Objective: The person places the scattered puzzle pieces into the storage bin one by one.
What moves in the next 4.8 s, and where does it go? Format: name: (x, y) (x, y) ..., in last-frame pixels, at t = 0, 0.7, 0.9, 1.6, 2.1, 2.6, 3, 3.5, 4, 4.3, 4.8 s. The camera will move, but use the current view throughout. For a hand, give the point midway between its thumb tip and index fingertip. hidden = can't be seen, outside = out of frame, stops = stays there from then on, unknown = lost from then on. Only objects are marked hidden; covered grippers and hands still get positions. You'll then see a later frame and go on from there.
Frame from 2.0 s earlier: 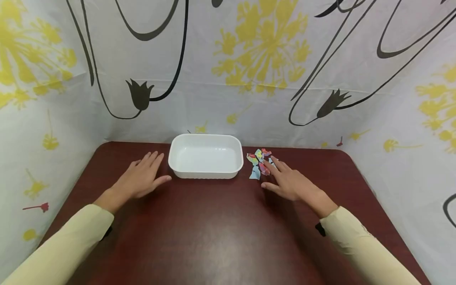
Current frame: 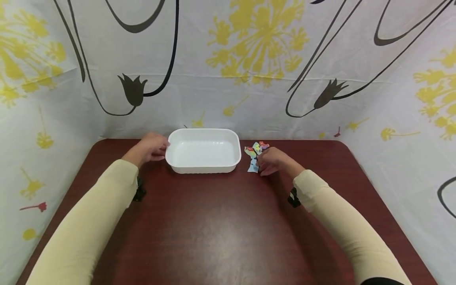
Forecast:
light blue puzzle piece: (253, 166) (252, 167) (252, 167) (253, 165) (256, 148) (245, 139) (225, 139) (212, 141) (200, 147) (194, 148) (187, 147)
right hand: (261, 162) (259, 166) (260, 167) (261, 162) (263, 146) (252, 137) (232, 137) (218, 140) (208, 146) (202, 146) (195, 146)

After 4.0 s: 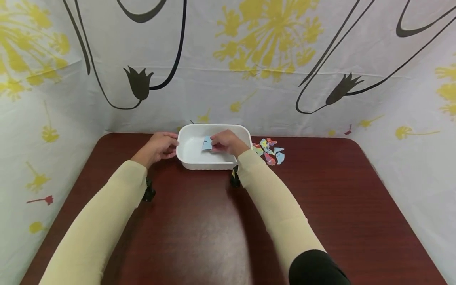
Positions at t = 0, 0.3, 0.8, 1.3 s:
light blue puzzle piece: (207, 143) (200, 144) (193, 143) (192, 145)
right hand: (214, 142) (208, 142) (201, 142) (203, 143)

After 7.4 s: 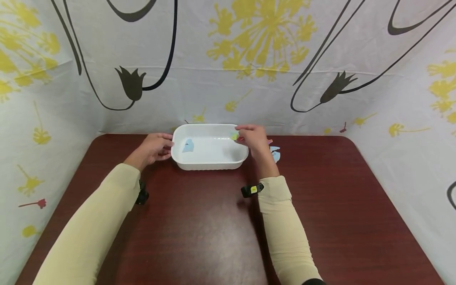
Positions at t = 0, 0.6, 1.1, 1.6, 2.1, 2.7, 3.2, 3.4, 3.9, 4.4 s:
green and red puzzle piece: (236, 136) (222, 140) (212, 142) (204, 145) (201, 145) stops
right hand: (242, 130) (228, 135) (219, 140) (212, 145) (208, 145) (207, 144) (208, 145) (210, 142) (227, 133) (249, 131)

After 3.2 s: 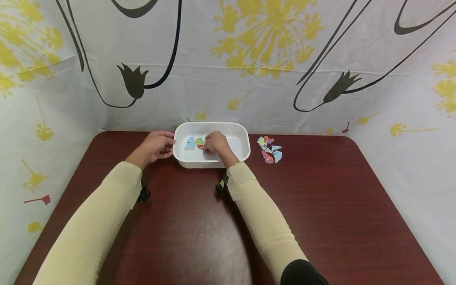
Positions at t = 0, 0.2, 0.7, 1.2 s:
right hand: (210, 143) (212, 140) (229, 132) (251, 130)

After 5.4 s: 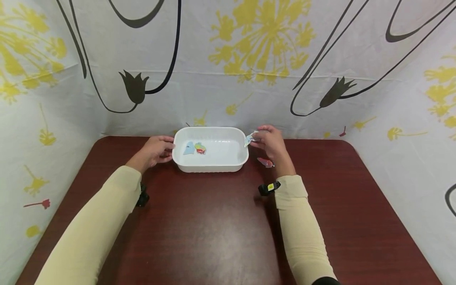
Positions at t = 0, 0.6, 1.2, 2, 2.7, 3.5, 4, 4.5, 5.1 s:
blue, yellow and purple puzzle pieces: hidden (239, 141) (227, 144) (212, 149) stops

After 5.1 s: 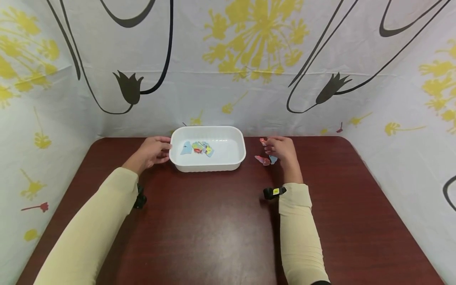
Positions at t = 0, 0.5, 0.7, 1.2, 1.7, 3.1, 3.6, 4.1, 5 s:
orange-red and pink puzzle piece: (264, 142) (264, 142) (264, 142) (264, 142) (264, 142) (265, 139) (256, 135) (236, 136) (218, 140)
right hand: (272, 139) (276, 144) (276, 146) (275, 146) (273, 144) (271, 136) (263, 132) (244, 132) (224, 137)

